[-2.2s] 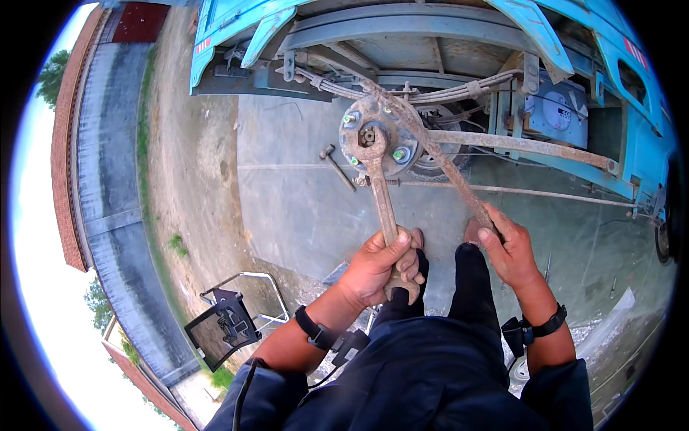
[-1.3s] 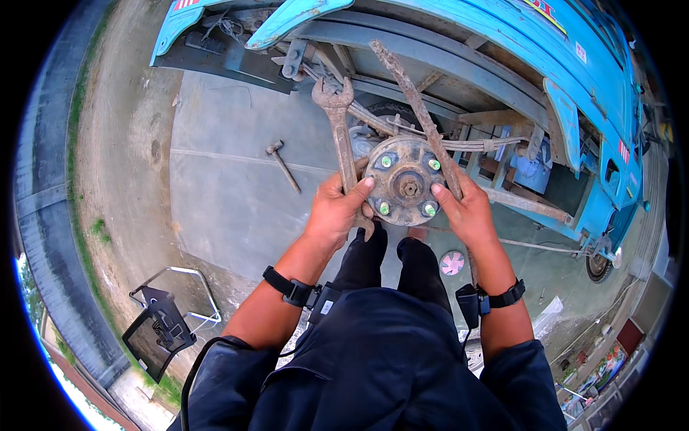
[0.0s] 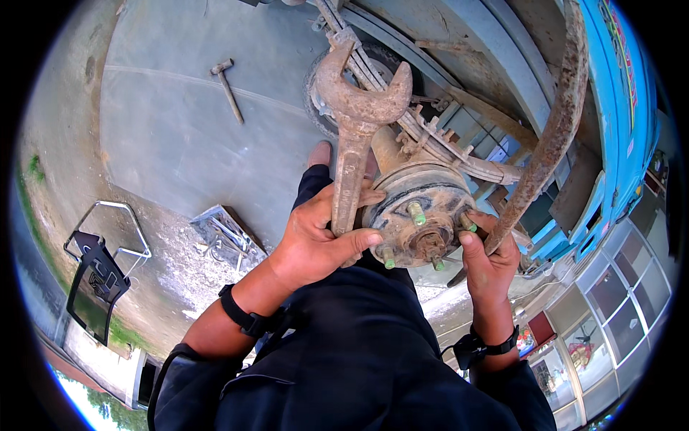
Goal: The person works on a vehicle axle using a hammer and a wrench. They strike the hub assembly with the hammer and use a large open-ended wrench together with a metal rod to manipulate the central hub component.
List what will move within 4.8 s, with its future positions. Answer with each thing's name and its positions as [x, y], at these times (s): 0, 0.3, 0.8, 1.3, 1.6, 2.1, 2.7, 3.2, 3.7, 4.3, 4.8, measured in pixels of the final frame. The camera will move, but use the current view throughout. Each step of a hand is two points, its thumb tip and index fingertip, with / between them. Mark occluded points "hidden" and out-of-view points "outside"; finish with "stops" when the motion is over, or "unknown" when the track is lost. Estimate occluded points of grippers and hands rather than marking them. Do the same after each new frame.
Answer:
large open-ended wrench: [351, 167] [359, 169] [355, 167] [303, 197] [289, 225] [305, 256] [322, 247] [325, 240] [319, 234] [335, 261] [338, 268]
long rusty metal rod: [538, 172] [553, 179] [530, 171] [503, 215] [481, 244] [479, 255] [479, 249] stops
left hand: [377, 238]/[375, 195] [378, 241]/[379, 201] [381, 231]/[378, 191] [320, 235]/[318, 221] [303, 256]/[299, 250] [316, 286]/[310, 283] [317, 272]/[310, 269] [313, 270]/[307, 268] [307, 264]/[297, 262] [323, 285]/[316, 282] [327, 286]/[320, 283]
right hand: [461, 234]/[471, 215] [467, 236]/[475, 218] [463, 226]/[472, 208] [470, 260]/[475, 243] [463, 280]/[463, 266] [466, 282]/[464, 272] [467, 278]/[465, 266] stops

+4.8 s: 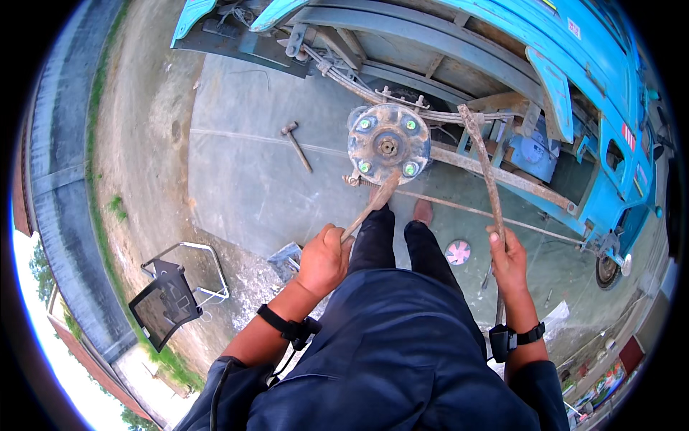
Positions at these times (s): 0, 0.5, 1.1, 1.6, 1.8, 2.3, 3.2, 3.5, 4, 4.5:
large open-ended wrench: [357, 222] [354, 222] [348, 239] [351, 236] [338, 232] [321, 172] [378, 217] [404, 221] [460, 180] [472, 168]
long rusty metal rod: [495, 205] [490, 201] [490, 200] [486, 199] [486, 202] [462, 155] [430, 142] [428, 141] [425, 127] [559, 176]
left hand: [350, 240]/[342, 234] [348, 241]/[340, 234] [345, 240]/[339, 233] [349, 246]/[340, 242] [343, 240]/[330, 233] [312, 186]/[296, 171] [386, 238]/[379, 246] [418, 238]/[423, 246] [475, 174]/[500, 176] [493, 167]/[512, 168]
right hand: [492, 235]/[489, 230] [488, 232]/[486, 227] [488, 231]/[485, 228] [488, 232]/[483, 228] [491, 233]/[484, 229] [452, 198]/[460, 178] [417, 170]/[434, 128] [416, 170]/[432, 128] [446, 159]/[432, 130] [534, 226]/[528, 183]

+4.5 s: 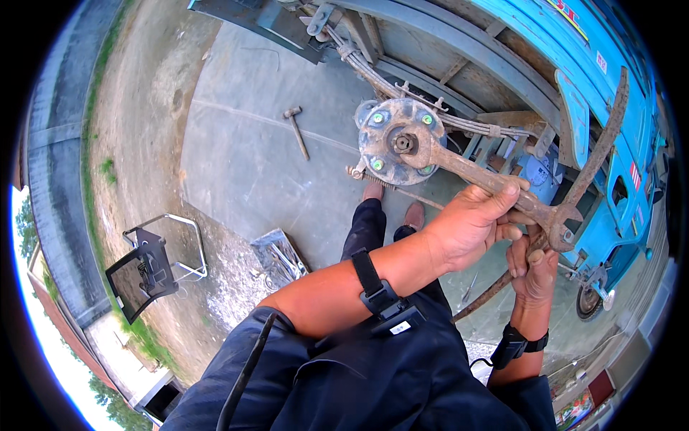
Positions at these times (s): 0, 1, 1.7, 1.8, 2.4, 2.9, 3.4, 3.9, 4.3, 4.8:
large open-ended wrench: [487, 180] [537, 286] [525, 290] [524, 290] [526, 286] [522, 287] [520, 288] [519, 283] [517, 281] [506, 274]
long rusty metal rod: [571, 203] [577, 283] [568, 286] [567, 287] [563, 284] [558, 282] [555, 284] [551, 279] [552, 272] [549, 256]
castellated axle nut: [404, 142] [397, 139] [395, 136] [394, 135] [387, 136] [381, 131] [385, 132] [376, 130] [383, 137] [388, 138]
left hand: [510, 182]/[526, 186] [391, 157]/[390, 131] [397, 147]/[376, 125] [396, 146]/[372, 128] [392, 148]/[364, 128] [395, 139]/[357, 138] [394, 140]/[363, 133] [388, 129]/[352, 129] [377, 151]/[368, 123] [384, 155]/[381, 124]
right hand: [540, 248]/[537, 204] [570, 286]/[567, 271] [561, 286]/[557, 271] [560, 285]/[556, 271] [561, 280]/[556, 266] [553, 281]/[548, 267] [550, 283]/[546, 268] [548, 278]/[543, 263] [543, 273]/[538, 260] [533, 262]/[525, 252]

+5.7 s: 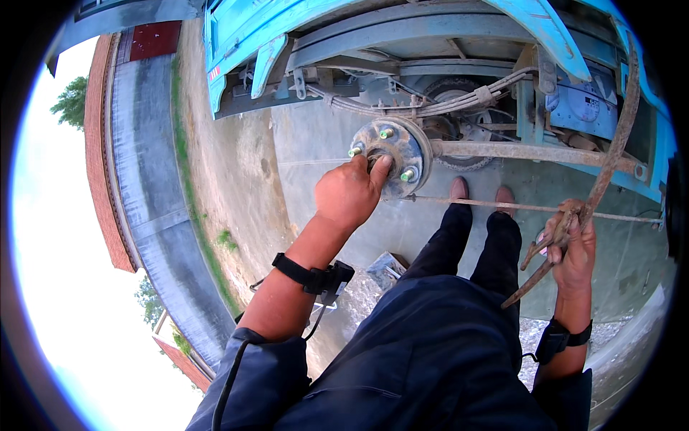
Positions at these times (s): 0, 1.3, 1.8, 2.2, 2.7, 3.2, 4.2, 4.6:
left hand: [386, 164]/[363, 173] [386, 174]/[364, 162] [382, 163]/[361, 172] [382, 176]/[361, 161] [383, 157]/[363, 174] [381, 177]/[361, 158] stops

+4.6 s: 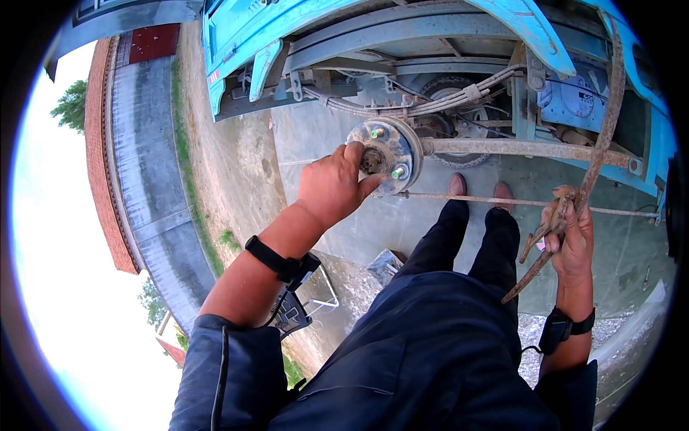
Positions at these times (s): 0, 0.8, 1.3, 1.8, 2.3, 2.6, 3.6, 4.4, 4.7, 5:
large open-ended wrench: [544, 232] [543, 228] [537, 228] [531, 230] [533, 234] [534, 237] [532, 232] [531, 226] stops
long rusty metal rod: [589, 183] [585, 177] [578, 174] [568, 170] [569, 180] [571, 186] [569, 180] [568, 173] stops
castellated axle nut: [371, 162] [363, 165] [326, 170] [351, 182] [360, 169] [359, 169] [362, 170] stops
left hand: [375, 174]/[356, 158] [374, 170]/[353, 160] [333, 168]/[333, 167] [369, 179]/[356, 165] [374, 173]/[359, 159] [374, 170]/[359, 159] [371, 173]/[364, 155] stops
right hand: [571, 201]/[557, 189] [568, 197]/[554, 186] [562, 194]/[548, 184] [551, 196]/[536, 188] [554, 203]/[539, 193] [557, 206]/[543, 195] [556, 201]/[541, 191] [554, 194]/[539, 184] stops

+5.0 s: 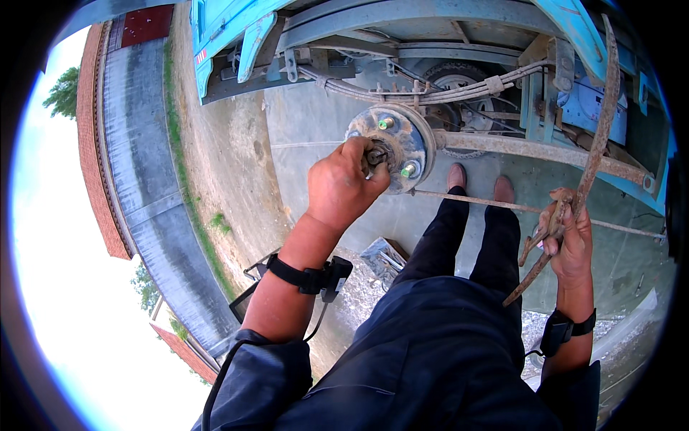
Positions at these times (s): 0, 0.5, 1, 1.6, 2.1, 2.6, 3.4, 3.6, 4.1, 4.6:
large open-ended wrench: [544, 234] [543, 234] [543, 235] [546, 234] [516, 243] [426, 242] [410, 235] [415, 237] [430, 248] [459, 259]
long rusty metal rod: [586, 183] [587, 184] [588, 184] [588, 186] [562, 167] [454, 158] [413, 157] [424, 160] [471, 177] [538, 200]
castellated axle nut: [367, 163] [365, 169] [364, 170] [338, 181] [370, 232] [368, 240] [372, 233] stops
left hand: [380, 168]/[368, 149] [374, 173]/[375, 148] [375, 170]/[374, 147] [361, 176]/[353, 164] [372, 228]/[376, 224] [373, 239]/[375, 235] [375, 232]/[377, 228] [375, 233]/[377, 227] [368, 227]/[374, 227] [372, 227]/[378, 225]
right hand: [569, 204]/[554, 191] [569, 204]/[554, 192] [570, 204]/[555, 192] [572, 203]/[558, 190] [538, 220]/[528, 200] [433, 237]/[446, 205] [403, 239]/[431, 190] [411, 242]/[437, 192] [440, 253]/[457, 205] [478, 267]/[487, 226]

